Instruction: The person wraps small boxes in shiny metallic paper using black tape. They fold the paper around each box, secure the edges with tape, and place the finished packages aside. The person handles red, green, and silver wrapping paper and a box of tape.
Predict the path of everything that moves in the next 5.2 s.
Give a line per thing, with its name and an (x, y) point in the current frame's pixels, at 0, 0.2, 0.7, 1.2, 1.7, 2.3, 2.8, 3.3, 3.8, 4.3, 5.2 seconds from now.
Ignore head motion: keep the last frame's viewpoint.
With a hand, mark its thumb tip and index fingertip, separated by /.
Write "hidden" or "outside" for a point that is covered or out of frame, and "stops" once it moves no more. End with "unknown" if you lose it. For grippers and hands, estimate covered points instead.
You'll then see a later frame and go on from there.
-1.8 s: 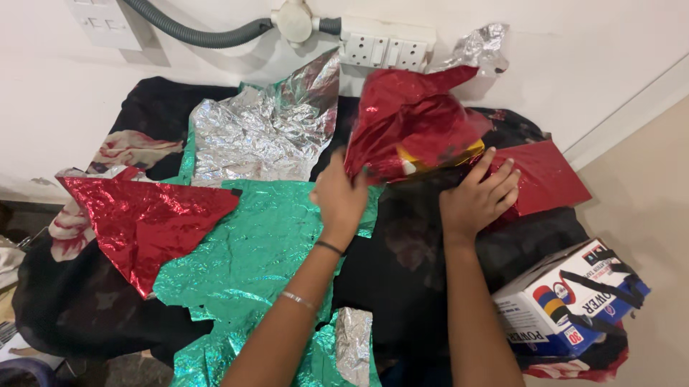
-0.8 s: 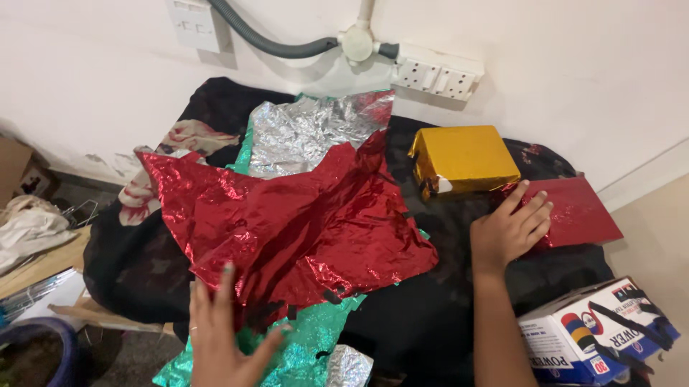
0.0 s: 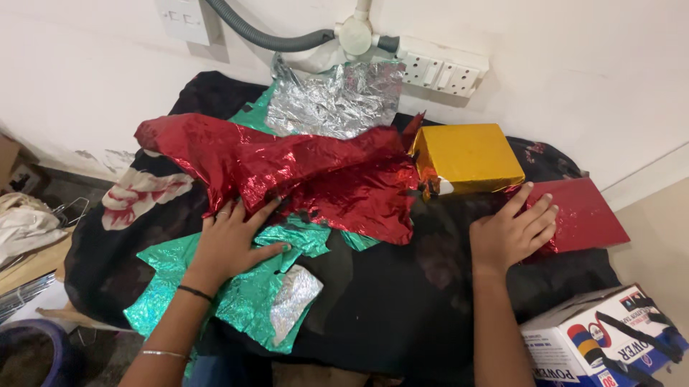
large red foil sheet: (307, 172) (305, 171) (290, 156) (277, 166) (121, 225) (135, 226) (181, 220) (198, 204) (151, 187) (153, 185) (142, 187)
triangular red foil sheet: (172, 138) (173, 141) (161, 133) (139, 150) hidden hidden (65, 172) stops
green foil sheet: (242, 285) (243, 281) (252, 266) (272, 258) (272, 258) (272, 258) (299, 258) (316, 259) (314, 251) (300, 261) (266, 249)
silver foil sheet with green back: (334, 99) (338, 92) (323, 75) (285, 107) (285, 107) (285, 107) (285, 107) (285, 107) (285, 107) (285, 107) (268, 106)
left hand: (284, 249)/(275, 198) (285, 241)/(270, 192) (282, 229)/(254, 184) (239, 207)/(208, 163) (49, 314)/outside (190, 308)/(94, 304) (210, 296)/(120, 282) (282, 229)/(257, 196) (242, 209)/(208, 184) (241, 205)/(210, 184) (232, 220)/(204, 192)
right hand: (499, 214)/(531, 189) (503, 215)/(532, 189) (464, 208)/(483, 179) (455, 207)/(478, 178) (454, 210)/(476, 179) (444, 218)/(464, 183) (381, 233)/(374, 221) (409, 215)/(408, 207) (399, 225)/(390, 200) (356, 255)/(357, 230) (327, 120)/(331, 98)

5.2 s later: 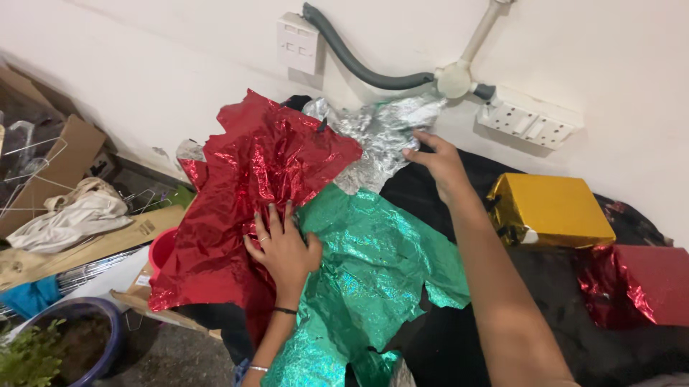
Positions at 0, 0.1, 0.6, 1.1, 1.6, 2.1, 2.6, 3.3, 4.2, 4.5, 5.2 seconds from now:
large red foil sheet: (248, 193) (245, 194) (240, 190) (245, 142) (397, 177) stops
green foil sheet: (366, 269) (366, 269) (366, 269) (366, 269) (375, 225) (333, 222) stops
silver foil sheet with green back: (377, 138) (377, 137) (510, 184) (510, 301) (552, 320) outside (500, 334) (434, 320) (465, 312) (460, 309) (460, 309)
left hand: (306, 233)/(285, 204) (305, 233)/(284, 203) (296, 228)/(278, 198) (291, 180)/(274, 146) (385, 300)/(387, 258) (393, 311)/(383, 285) (378, 370)/(359, 343) (308, 351)/(285, 318) outside/(522, 344) (510, 386)/(520, 340) (508, 381)/(512, 337)
right hand: (408, 152)/(413, 133) (411, 150)/(416, 130) (647, 279)/(681, 240) outside outside outside outside outside/(568, 384) outside outside outside

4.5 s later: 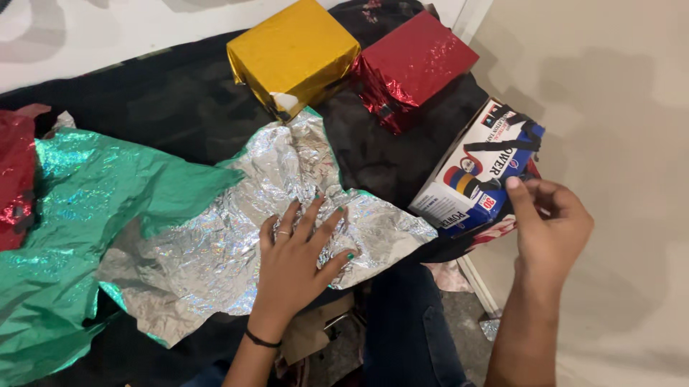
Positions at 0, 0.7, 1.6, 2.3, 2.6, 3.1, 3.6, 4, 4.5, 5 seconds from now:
black tape strip: (493, 185) (502, 181) (424, 81) (419, 90) stops
black tape strip: (493, 146) (493, 146) (493, 146) (493, 146) (488, 154) (483, 150) (485, 151) (476, 143) (441, 79) (439, 85)
right hand: (515, 184)/(526, 184) (515, 170)/(528, 178) (423, 91)/(437, 84) (522, 168)/(519, 142) (512, 158)/(507, 146) (501, 145)/(497, 145) (490, 163)/(503, 147) (486, 146)/(487, 136) (441, 86)/(445, 79) (514, 75)/(536, 51)

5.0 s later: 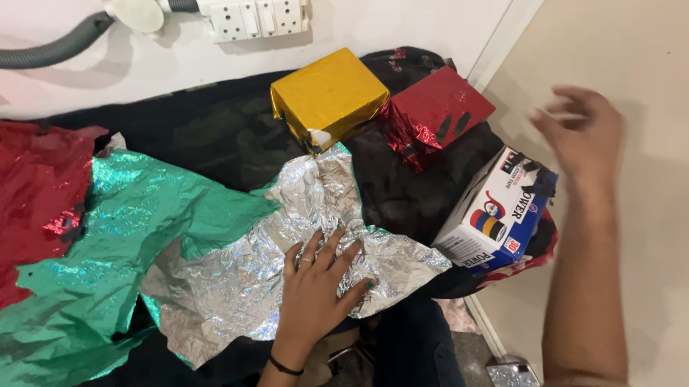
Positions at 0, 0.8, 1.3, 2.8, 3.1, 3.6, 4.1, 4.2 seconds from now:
black tape strip: (538, 189) (542, 187) (534, 175) (430, 123) stops
black tape strip: hidden hidden hidden (534, 182) (534, 183) (522, 174) (481, 112) (458, 107)
right hand: (533, 118)/(554, 98) (569, 187)/(567, 188) (567, 164)/(564, 166) (505, 93)/(520, 69) (559, 183)/(563, 187) (536, 167)/(535, 165) (497, 125)/(494, 117) (468, 117)/(468, 106)

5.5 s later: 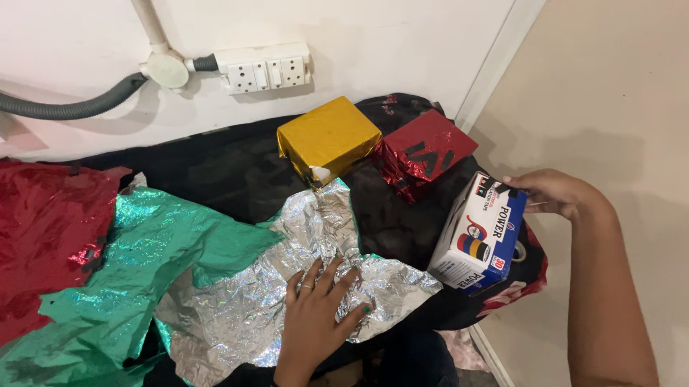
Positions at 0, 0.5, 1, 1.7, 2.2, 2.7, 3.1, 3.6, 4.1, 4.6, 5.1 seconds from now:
silver foil sheet with green back: (291, 285) (291, 285) (291, 285) (291, 285) (291, 285) (291, 285) (291, 285) (291, 285) (306, 289) (315, 274) (274, 243)
white and blue POWER tape box: (479, 234) (479, 234) (479, 234) (476, 233) (477, 235) (478, 234) (477, 241) (475, 253) (475, 250) (466, 257) (484, 245)
black tape strip: (503, 187) (500, 146) (412, 137) (417, 149) stops
left hand: (364, 306)/(352, 271) (364, 305)/(352, 270) (365, 307)/(353, 270) (364, 307)/(352, 271) (362, 307)/(351, 271) (364, 305)/(352, 271) (363, 305)/(351, 270) (365, 303)/(353, 269) (416, 312)/(369, 252) (441, 301)/(385, 226) (454, 292)/(419, 237)
right hand: (507, 178)/(507, 190) (518, 135)/(511, 136) (401, 149)/(420, 133) (487, 183)/(493, 195) (487, 185)/(485, 194) (496, 177)/(496, 189) (489, 182)/(481, 192) (479, 192)/(478, 199) (479, 187)/(482, 203) (499, 194)/(492, 201) (517, 223)/(510, 233)

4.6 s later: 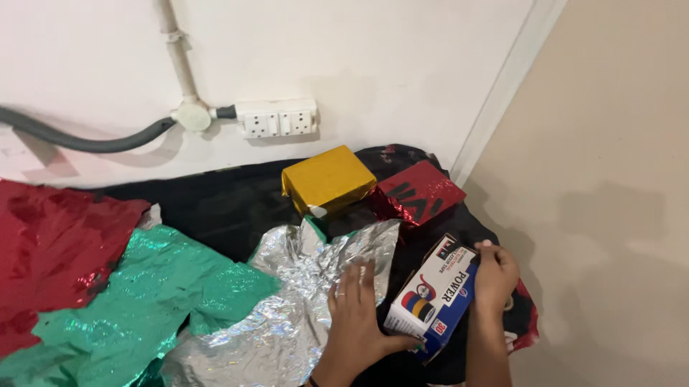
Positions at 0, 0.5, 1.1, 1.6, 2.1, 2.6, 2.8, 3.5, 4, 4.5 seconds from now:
silver foil sheet with green back: (296, 306) (262, 271) stops
white and blue POWER tape box: (433, 298) (446, 288) (362, 254) (343, 253) (340, 254) (344, 253) (345, 251) (358, 250) stops
left hand: (419, 344)/(369, 263) (433, 335)/(399, 277) (371, 272)/(364, 239) (341, 283)/(346, 243) (337, 286)/(343, 244) (342, 287)/(345, 245) stops
right hand: (485, 240)/(480, 247) (500, 270)/(495, 280) (354, 331)/(350, 325) (375, 301)/(380, 283) (376, 299)/(378, 297) (384, 293)/(384, 300) (388, 296)/(388, 294) (385, 297)/(388, 294) (394, 293)/(401, 290) (414, 263)/(412, 262)

